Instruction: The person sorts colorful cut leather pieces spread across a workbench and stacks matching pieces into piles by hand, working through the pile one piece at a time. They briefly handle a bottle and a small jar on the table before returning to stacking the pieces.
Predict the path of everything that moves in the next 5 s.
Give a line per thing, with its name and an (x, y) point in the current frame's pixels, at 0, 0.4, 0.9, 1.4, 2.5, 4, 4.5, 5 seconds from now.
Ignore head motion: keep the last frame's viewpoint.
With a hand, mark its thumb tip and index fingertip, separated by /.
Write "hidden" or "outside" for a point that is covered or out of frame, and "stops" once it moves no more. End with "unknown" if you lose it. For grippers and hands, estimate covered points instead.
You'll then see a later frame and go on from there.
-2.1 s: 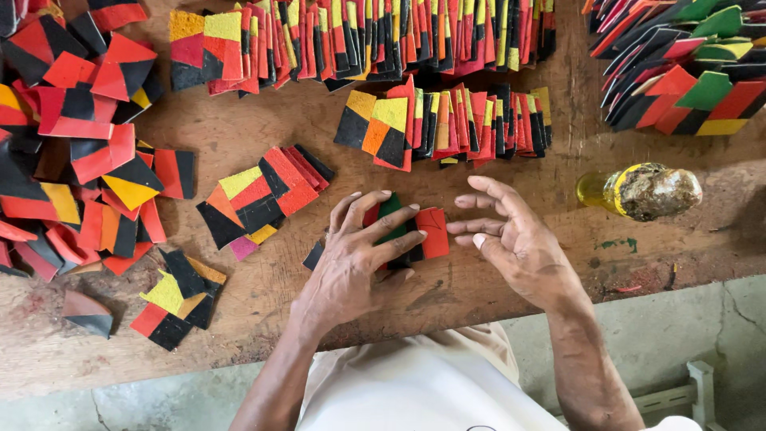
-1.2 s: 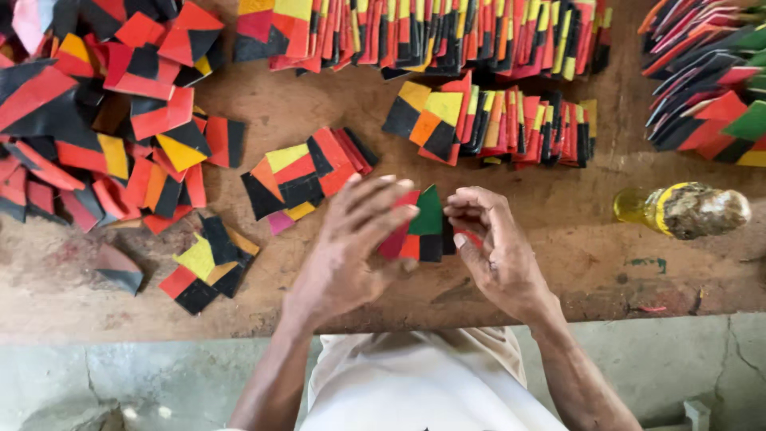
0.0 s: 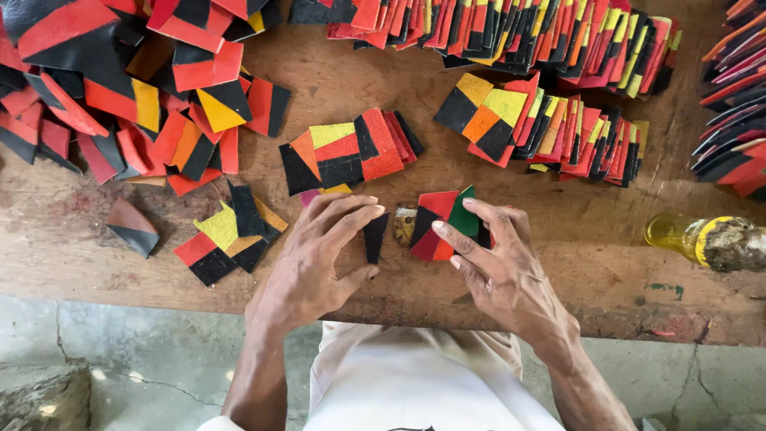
black triangular leather piece: (375, 236) (386, 231) (390, 228) (405, 227) (402, 212) (350, 229) stops
left hand: (376, 274)/(382, 205) (383, 271)/(385, 206) (388, 275)/(387, 193) (399, 274)/(403, 216) (395, 232)/(378, 232) (427, 265)/(435, 232) stops
right hand: (457, 262)/(437, 229) (446, 259)/(432, 228) (446, 257)/(432, 222) (448, 261)/(427, 227) (445, 258)/(427, 226) (518, 271)/(545, 217) (523, 269)/(542, 215) (535, 270)/(544, 219)

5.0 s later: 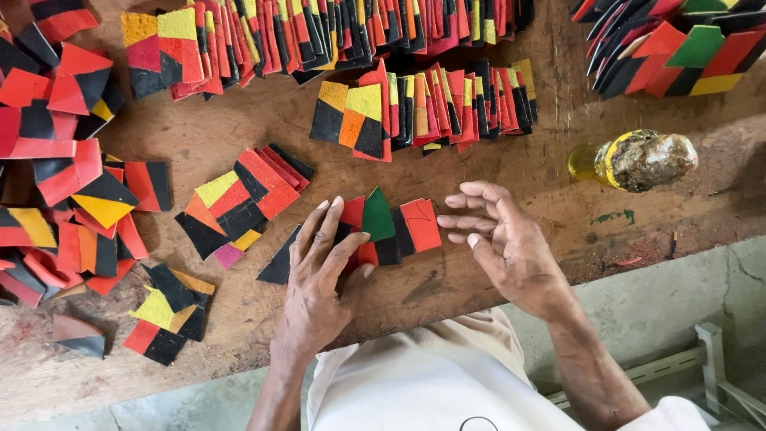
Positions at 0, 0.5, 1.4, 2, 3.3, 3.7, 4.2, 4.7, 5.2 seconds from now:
black triangular leather piece: (278, 265) (278, 265) (278, 265) (278, 265) hidden (305, 241) hidden hidden hidden
left hand: (368, 269)/(362, 233) (366, 268)/(363, 231) (357, 277)/(379, 240) (355, 281)/(380, 239) (321, 271)/(310, 235) (314, 273)/(327, 229) (314, 260)/(308, 223) (327, 259)/(327, 226) (307, 264)/(320, 229)
right hand: (476, 240)/(466, 186) (473, 244)/(464, 189) (480, 237)/(473, 186) (463, 236)/(455, 188) (376, 253)/(355, 219) (384, 255)/(357, 233) (386, 260)/(357, 242) (392, 265)/(356, 242) (362, 255)/(359, 238)

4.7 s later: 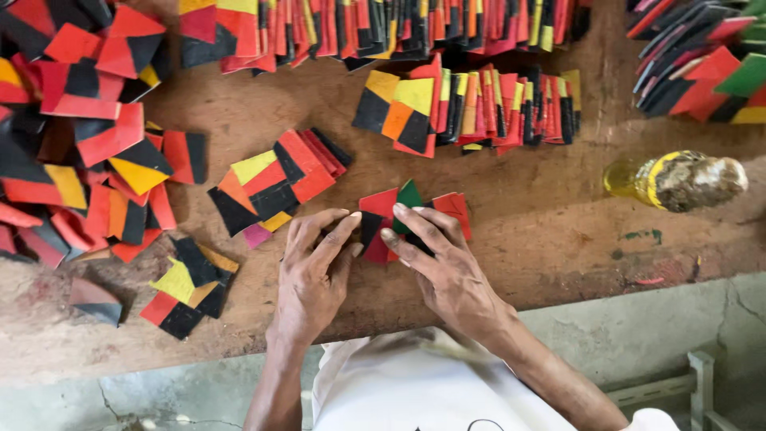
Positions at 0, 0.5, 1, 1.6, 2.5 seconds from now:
black triangular leather piece: hidden hidden (319, 238) (354, 228) (365, 220)
left hand: (352, 250)/(358, 217) (331, 253)/(350, 219) (316, 267)/(288, 220) (349, 263)/(333, 227) (350, 278)/(357, 234)
right hand: (415, 263)/(384, 236) (387, 250)/(387, 232) (389, 248)/(375, 215) stops

